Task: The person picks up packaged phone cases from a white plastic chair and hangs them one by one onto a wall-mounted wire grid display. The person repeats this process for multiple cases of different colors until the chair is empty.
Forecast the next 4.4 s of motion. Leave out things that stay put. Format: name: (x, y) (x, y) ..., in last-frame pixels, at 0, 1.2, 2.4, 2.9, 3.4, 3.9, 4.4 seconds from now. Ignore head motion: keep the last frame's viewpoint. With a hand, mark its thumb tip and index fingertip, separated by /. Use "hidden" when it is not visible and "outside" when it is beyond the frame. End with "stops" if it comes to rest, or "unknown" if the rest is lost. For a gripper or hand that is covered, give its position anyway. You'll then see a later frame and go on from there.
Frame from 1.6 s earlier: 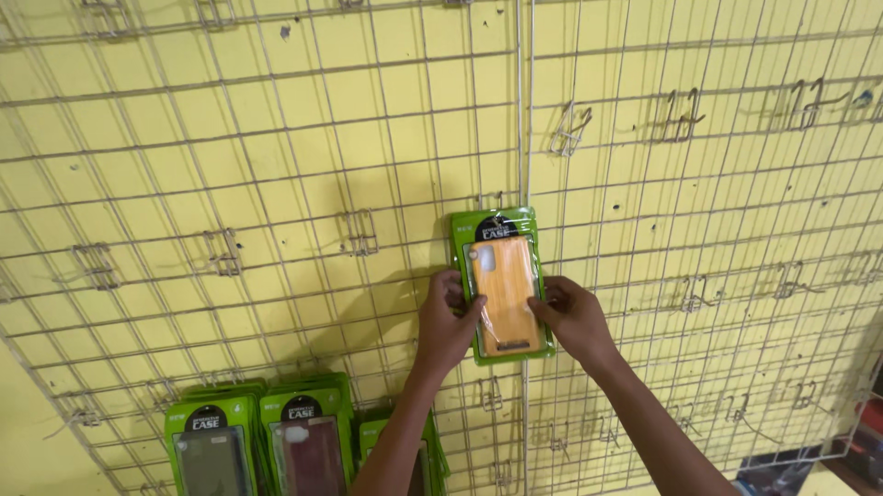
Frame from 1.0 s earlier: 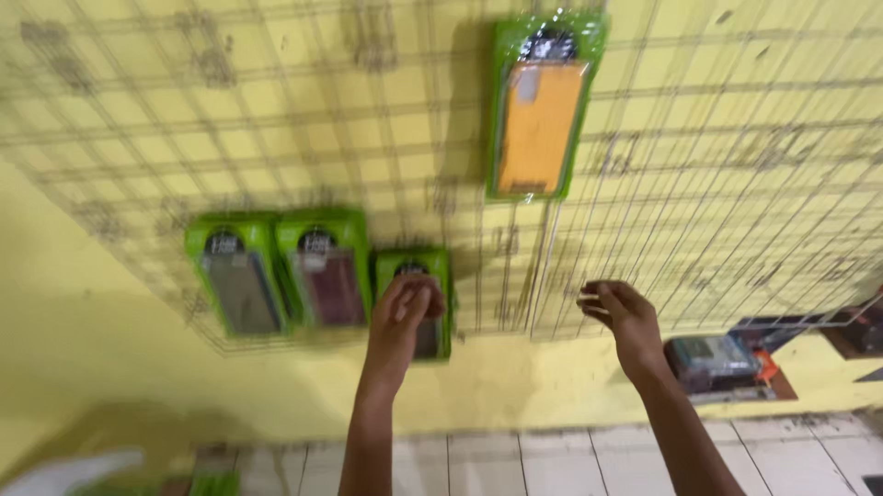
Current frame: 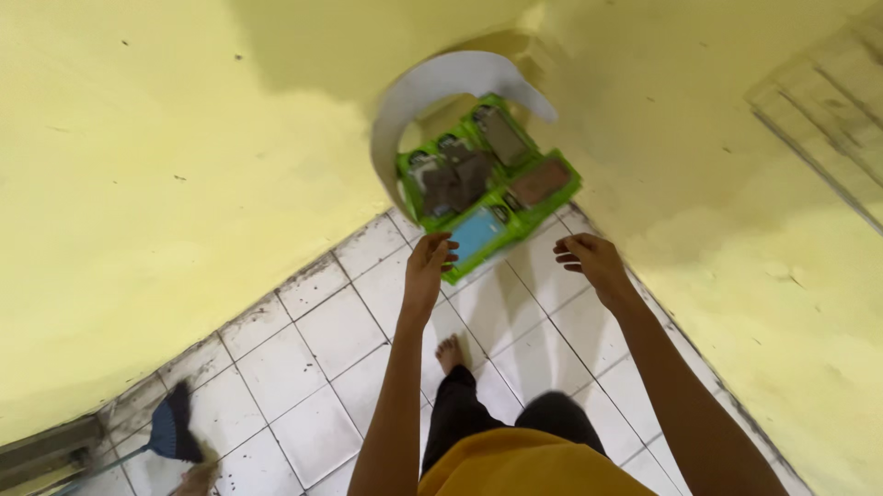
clear whitish phone case in green package: (425, 185) (420, 180) (422, 128) (435, 100) (433, 90) (444, 110) (450, 84)
brown wiping cloth: (458, 182) (449, 124) (419, 94) (436, 57) (433, 23) (508, 167) (465, 113)
left hand: (441, 242)/(447, 234) (423, 167)/(391, 170) (400, 105)/(435, 107) (415, 95)/(447, 106) (424, 83)/(453, 73) (404, 56)/(417, 54) (429, 60)/(430, 57)
right hand: (569, 238)/(559, 243) (470, 142)/(467, 124) (434, 143)/(430, 93) (447, 85)/(455, 35) (430, 103)/(428, 53) (525, 155)/(519, 156) (447, 167)/(459, 108)

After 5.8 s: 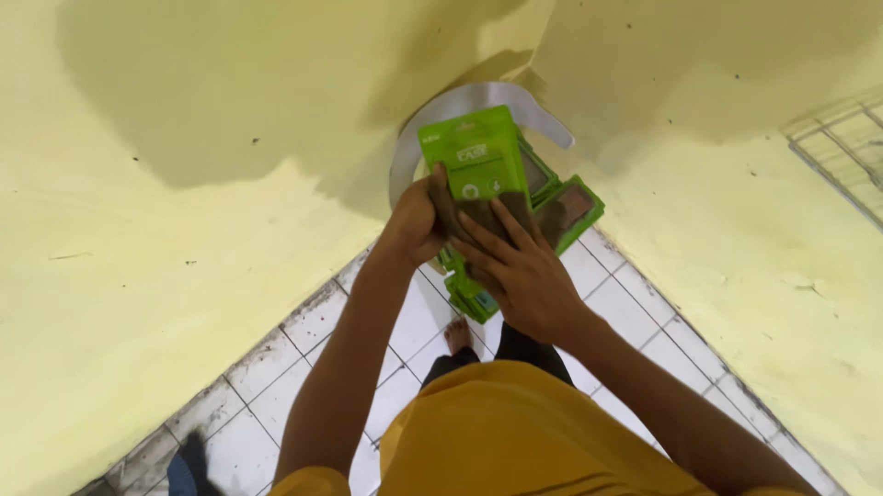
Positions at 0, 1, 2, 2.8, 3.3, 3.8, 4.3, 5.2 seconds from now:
clear whitish phone case in green package: (477, 179) (441, 252) (836, 456) outside outside outside outside outside
brown wiping cloth: (476, 220) (478, 207) (496, 184) stops
left hand: (436, 169)/(467, 172) (415, 243)/(433, 247) (826, 480)/(834, 458) outside unknown
right hand: (481, 285)/(459, 248) (493, 220)/(501, 196) outside outside outside unknown

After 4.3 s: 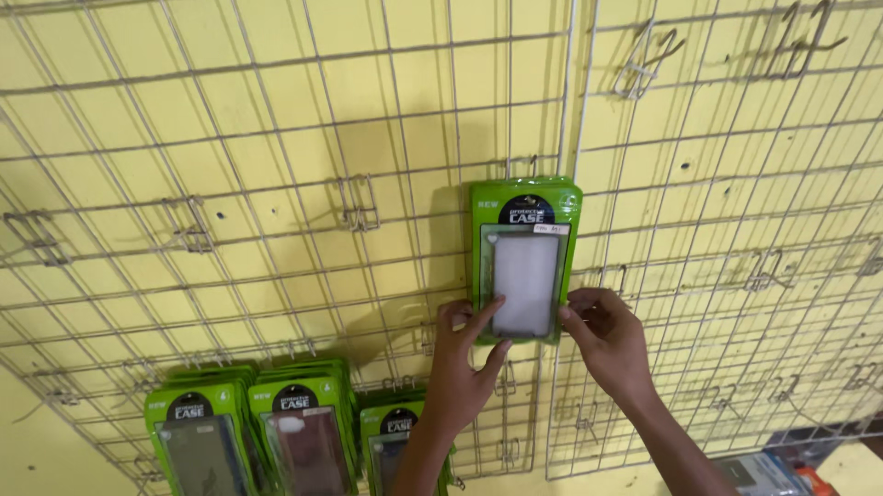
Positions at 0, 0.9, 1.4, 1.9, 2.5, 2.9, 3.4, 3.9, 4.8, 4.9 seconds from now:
clear whitish phone case in green package: (523, 266) (571, 309) stops
left hand: (509, 342)/(500, 296) outside outside outside outside outside outside outside outside outside
right hand: (564, 310)/(566, 300) outside outside outside outside outside outside outside outside outside

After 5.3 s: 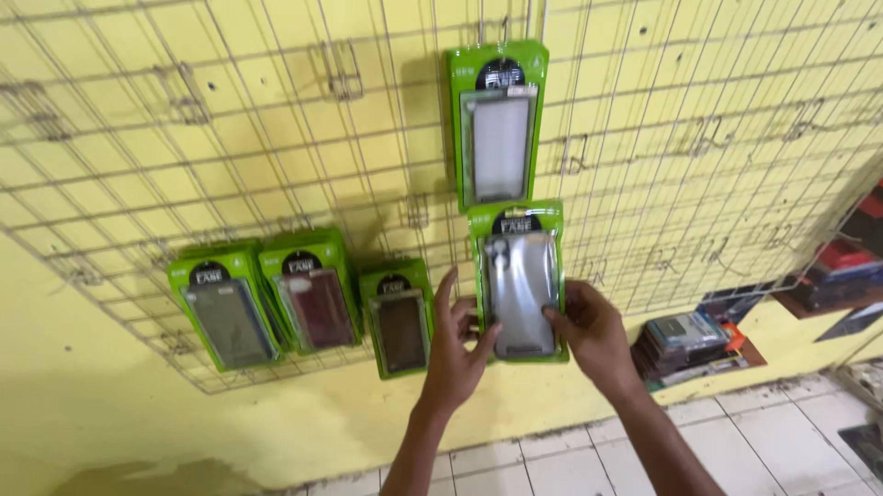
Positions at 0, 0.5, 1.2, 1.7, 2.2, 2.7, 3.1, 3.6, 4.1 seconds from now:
smoky gray phone case in green package: (520, 284) (495, 141) (480, 138) (492, 134) (487, 168) stops
left hand: (498, 329)/(459, 275) (468, 171)/(463, 122) (457, 164)/(450, 120) (470, 202)/(466, 162) (446, 321)/(431, 294) outside outside outside outside
right hand: (547, 317)/(550, 296) (522, 161)/(527, 138) (507, 157)/(510, 141) (524, 194)/(528, 180) (532, 289)/(536, 270) (360, 439)/(357, 428) outside outside outside

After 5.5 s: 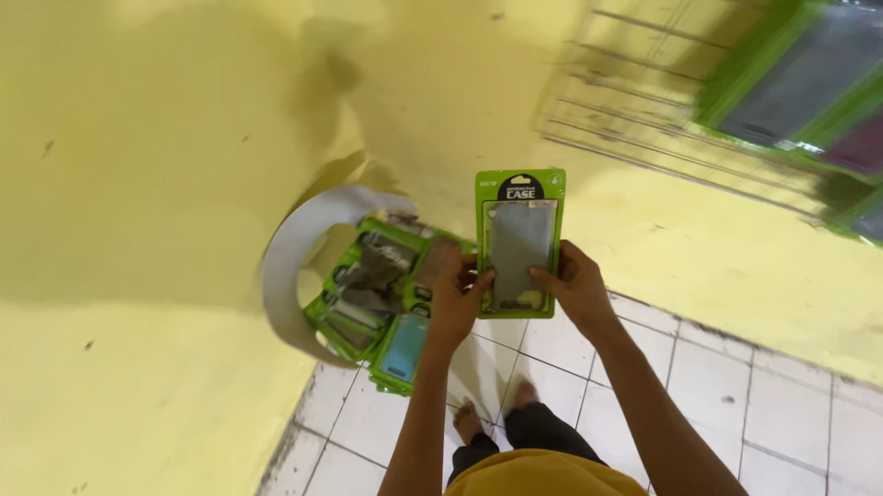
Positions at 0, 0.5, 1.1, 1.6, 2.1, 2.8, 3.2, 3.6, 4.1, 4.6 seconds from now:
pale blue phone case in green package: (520, 245) (825, 282) outside outside outside outside outside outside hidden hidden
left hand: (493, 272)/(483, 255) (786, 313)/(778, 290) outside outside outside outside outside (881, 111)/outside (583, 304)/(574, 288) (398, 337)/(392, 331)
right hand: (532, 269)/(536, 251) (836, 323)/(842, 304) outside outside outside outside outside outside (723, 275)/(718, 250) (472, 278)/(467, 264)

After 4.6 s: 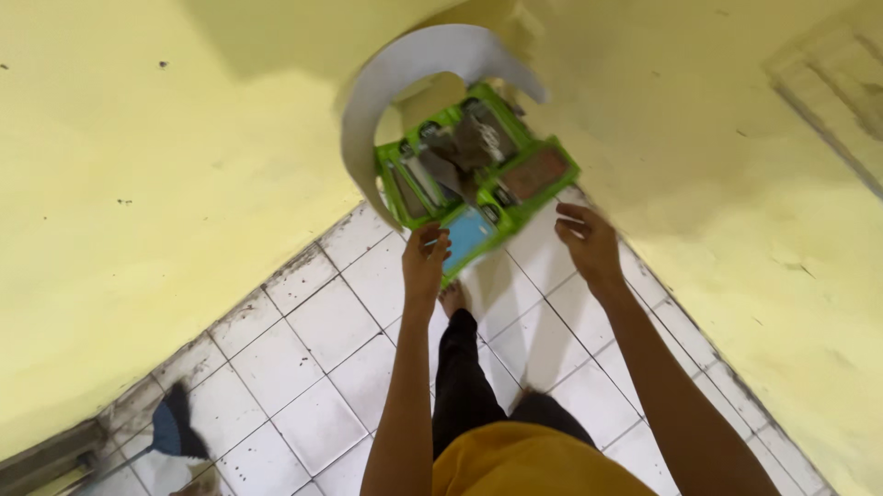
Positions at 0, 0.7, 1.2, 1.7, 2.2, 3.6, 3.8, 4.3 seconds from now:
black phone case in green package: (441, 157) (441, 157) (437, 140) (478, 108) (481, 140) (467, 123) (452, 132) (417, 79)
brown wiping cloth: (461, 154) (452, 126) (477, 111) (465, 67) (627, 55) (478, 86) (598, 23) (380, 76)
left hand: (444, 235)/(440, 225) (429, 143)/(414, 139) (424, 129)/(413, 123) (452, 122)/(476, 111) (457, 119)/(457, 101) (429, 110)/(454, 80) (409, 112)/(460, 98) (368, 84)/(402, 59)
right hand: (559, 224)/(562, 204) (453, 157)/(462, 123) (479, 119)/(490, 112) (451, 116)/(466, 56) (607, 45)/(609, 33) (495, 121)/(494, 94) (608, 21)/outside (375, 130)/(367, 75)

